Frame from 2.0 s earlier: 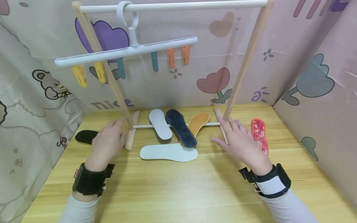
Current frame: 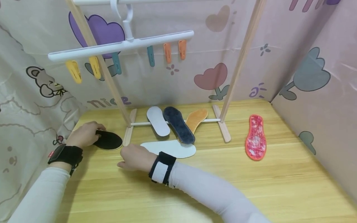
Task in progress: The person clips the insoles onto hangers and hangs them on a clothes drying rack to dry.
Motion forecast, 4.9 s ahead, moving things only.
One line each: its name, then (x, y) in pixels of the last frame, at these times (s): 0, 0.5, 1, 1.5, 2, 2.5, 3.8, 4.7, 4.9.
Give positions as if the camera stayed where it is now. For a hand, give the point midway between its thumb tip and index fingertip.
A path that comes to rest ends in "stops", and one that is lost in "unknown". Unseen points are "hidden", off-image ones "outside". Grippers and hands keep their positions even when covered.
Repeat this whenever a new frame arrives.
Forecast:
black insole: (100, 139) (102, 139) (102, 140) (102, 142) (102, 143) (102, 144) (110, 137) (119, 135) (121, 134)
left hand: (102, 134) (102, 134) (102, 135) (104, 137) (104, 137) (103, 137) (102, 131) (108, 128) (110, 127)
right hand: (123, 167) (121, 164) (119, 163) (117, 161) (117, 161) (117, 161) (129, 144) (136, 125) (138, 122)

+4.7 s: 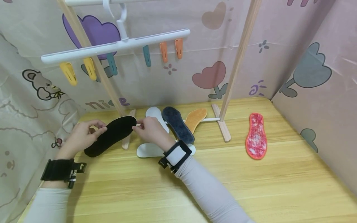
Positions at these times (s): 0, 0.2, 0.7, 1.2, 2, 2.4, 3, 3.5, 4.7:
black insole: (110, 136) (113, 135) (117, 132) (120, 127) (125, 125) (126, 125) (126, 124) (125, 124) (120, 129)
left hand: (106, 129) (108, 129) (110, 126) (111, 123) (115, 125) (116, 127) (116, 127) (115, 127) (109, 120)
right hand: (134, 126) (136, 122) (139, 116) (134, 123) (135, 123) (135, 122) (134, 120) (134, 120) (129, 124)

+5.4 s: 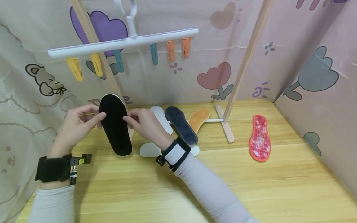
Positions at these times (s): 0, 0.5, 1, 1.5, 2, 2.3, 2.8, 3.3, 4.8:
black insole: (116, 125) (107, 123) (100, 124) (96, 124) stops
left hand: (104, 115) (94, 114) (87, 114) (81, 113) (82, 113) (81, 113) (81, 113) (81, 113) (79, 111)
right hand: (126, 121) (115, 118) (104, 107) (84, 88) (76, 71) (69, 71) (69, 69) (68, 63) (72, 69)

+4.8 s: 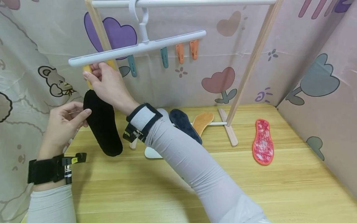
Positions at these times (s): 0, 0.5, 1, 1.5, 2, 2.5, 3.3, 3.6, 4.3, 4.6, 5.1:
black insole: (103, 123) (104, 122) (105, 120) (105, 119) (105, 118) (107, 117) (109, 114) (112, 112) (113, 108) stops
left hand: (89, 112) (90, 110) (90, 108) (91, 108) (90, 108) (91, 109) (88, 105) (89, 106) (95, 106) (99, 108) (103, 110)
right hand: (85, 71) (87, 73) (88, 74) (88, 75) (89, 75) (92, 77) (99, 84) (104, 87) (115, 92) (118, 94) (127, 98)

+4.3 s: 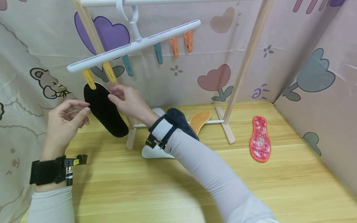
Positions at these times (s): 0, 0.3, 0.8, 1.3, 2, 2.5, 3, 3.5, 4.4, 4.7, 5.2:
small white insole: (158, 112) (158, 112) (158, 112) (158, 112) (158, 112) (158, 112) (158, 112) (158, 112) (158, 112) (158, 112) (164, 122)
left hand: (88, 108) (92, 109) (97, 111) (101, 112) (118, 117) (131, 117) (144, 115) (149, 114) (151, 117) (152, 118) (153, 121)
right hand: (108, 93) (112, 94) (121, 98) (134, 101) (154, 114) (163, 115) (168, 113) (167, 113) (168, 115) stops

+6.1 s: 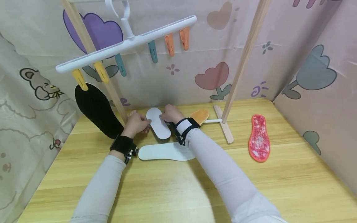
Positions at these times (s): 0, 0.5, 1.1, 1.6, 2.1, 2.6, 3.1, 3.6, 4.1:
small white insole: (158, 123) (158, 124) (158, 124) (156, 123) (157, 121) (156, 122) (155, 120) (154, 120) (151, 119)
left hand: (151, 124) (150, 124) (150, 123) (149, 121) (149, 119) (148, 121) (147, 119) (143, 113) (141, 111)

